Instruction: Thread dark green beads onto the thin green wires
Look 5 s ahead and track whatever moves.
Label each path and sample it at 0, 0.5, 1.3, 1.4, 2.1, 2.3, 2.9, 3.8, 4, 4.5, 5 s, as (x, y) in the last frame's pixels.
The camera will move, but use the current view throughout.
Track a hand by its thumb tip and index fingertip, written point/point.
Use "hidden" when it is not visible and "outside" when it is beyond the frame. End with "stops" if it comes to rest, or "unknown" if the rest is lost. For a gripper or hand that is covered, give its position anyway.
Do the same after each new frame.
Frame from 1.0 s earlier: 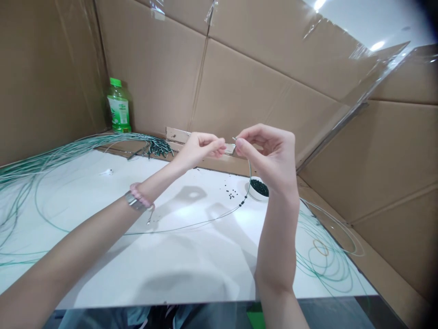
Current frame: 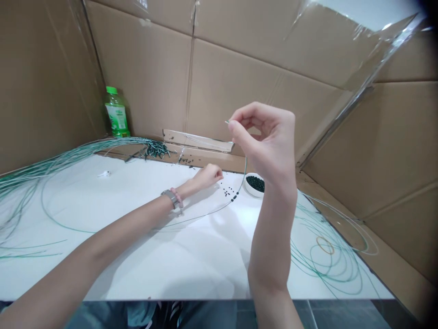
thin green wire with dark green beads: (179, 222) (135, 218) (135, 214) (135, 214) (137, 209) (139, 214) (133, 212) (136, 212) (137, 212) (134, 213) (128, 212)
right hand: (232, 123)/(232, 133) (205, 130)/(201, 130) (202, 133)/(198, 133) (202, 133)/(196, 134) (208, 136)/(201, 139) (214, 133)/(205, 140) (202, 131)/(197, 128) (204, 131)/(193, 130) (203, 132)/(194, 132) (202, 133)/(194, 128) (202, 128)/(192, 125)

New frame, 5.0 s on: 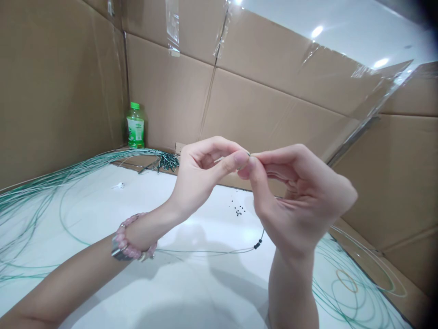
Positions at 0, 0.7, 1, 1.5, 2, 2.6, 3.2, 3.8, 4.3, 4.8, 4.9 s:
thin green wire with dark green beads: (188, 251) (188, 251) (189, 249) (187, 249) (183, 252) (181, 250) (188, 246) (192, 254) (231, 252) (235, 253) (228, 256)
left hand: (251, 156)/(248, 161) (245, 152)/(242, 157) (249, 158)/(245, 159) (250, 157)/(244, 161) (250, 163)/(243, 166) (242, 157)/(241, 164) (238, 157)/(234, 164) (243, 165)/(240, 169) (230, 200)/(232, 199) unknown
right hand: (254, 165)/(254, 166) (255, 162)/(255, 165) (259, 164)/(252, 170) (256, 164)/(251, 171) (257, 166)/(249, 174) (248, 163)/(247, 164) (245, 178)/(241, 176) (247, 168)/(248, 176) (274, 156)/(273, 167) (277, 159)/(281, 170) (276, 159)/(278, 169)

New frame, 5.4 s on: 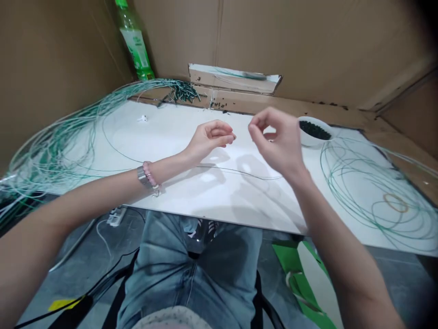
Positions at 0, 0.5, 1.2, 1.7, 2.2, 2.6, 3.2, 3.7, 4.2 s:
thin green wire with dark green beads: (205, 166) (177, 157) (178, 151) stops
left hand: (236, 139)/(230, 133) (230, 146)/(224, 145) (230, 148)/(224, 146) (232, 148)/(225, 146) (232, 147)/(230, 146) (232, 146)/(232, 150) stops
right hand: (252, 127)/(252, 131) (233, 151)/(234, 154) (234, 153)/(234, 154) (234, 153)/(233, 154) (234, 149)/(235, 153) (234, 148)/(234, 151) (237, 152)/(234, 155) (237, 150)/(234, 152) (233, 152)/(232, 154)

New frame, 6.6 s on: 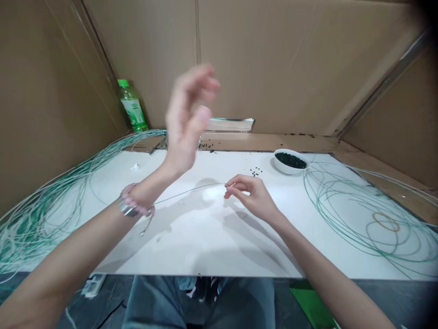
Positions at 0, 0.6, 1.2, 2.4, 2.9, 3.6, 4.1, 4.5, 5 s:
thin green wire with dark green beads: (179, 194) (150, 208) (208, 186) (172, 196) stops
left hand: (225, 122)/(232, 105) (253, 171)/(251, 169) (247, 158)/(244, 161) (224, 186)/(223, 188) (225, 187)/(226, 188) stops
right hand: (228, 187)/(227, 189) (225, 197)/(222, 198) (237, 180)/(236, 183) (226, 190)/(225, 193) (227, 189)/(227, 195) (227, 187)/(227, 195) (227, 191)/(227, 193) (228, 193)/(226, 197) (226, 192)/(225, 196)

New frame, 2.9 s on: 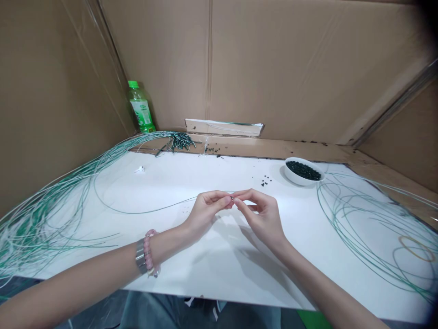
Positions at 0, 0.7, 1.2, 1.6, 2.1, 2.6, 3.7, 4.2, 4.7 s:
thin green wire with dark green beads: (174, 204) (174, 203) (172, 204) (171, 204) (173, 203) (173, 203) (141, 218) (185, 207) (135, 219)
left hand: (233, 198)/(233, 199) (234, 198)/(233, 203) (233, 199)/(231, 202) (233, 203)/(233, 206) (230, 200)/(232, 202) (228, 200)/(229, 206) (262, 185)/(257, 184) (266, 185)/(264, 187) (261, 172)/(254, 175)
right hand: (235, 200)/(234, 206) (235, 199)/(234, 206) (235, 202)/(234, 205) (236, 204)/(233, 208) (233, 204)/(232, 208) (229, 204)/(228, 204) (234, 205)/(234, 208) (238, 203)/(236, 202) (244, 195)/(243, 197)

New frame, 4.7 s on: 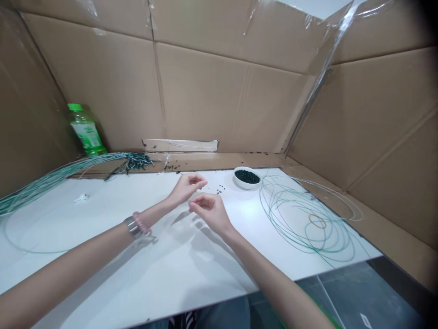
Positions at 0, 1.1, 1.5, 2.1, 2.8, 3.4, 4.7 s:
thin green wire with dark green beads: (62, 251) (119, 225) (118, 225) stops
left hand: (209, 183)/(206, 186) (182, 211)/(182, 210) (183, 212)/(182, 211) (182, 212)/(184, 208) (183, 213)/(182, 214) (182, 210)/(182, 215) (183, 215)/(184, 219)
right hand: (191, 205)/(191, 207) (185, 213)/(185, 216) (185, 213)/(185, 216) (186, 213)/(186, 218) (182, 211)/(184, 216) (182, 210)/(185, 215) (187, 215)/(185, 220)

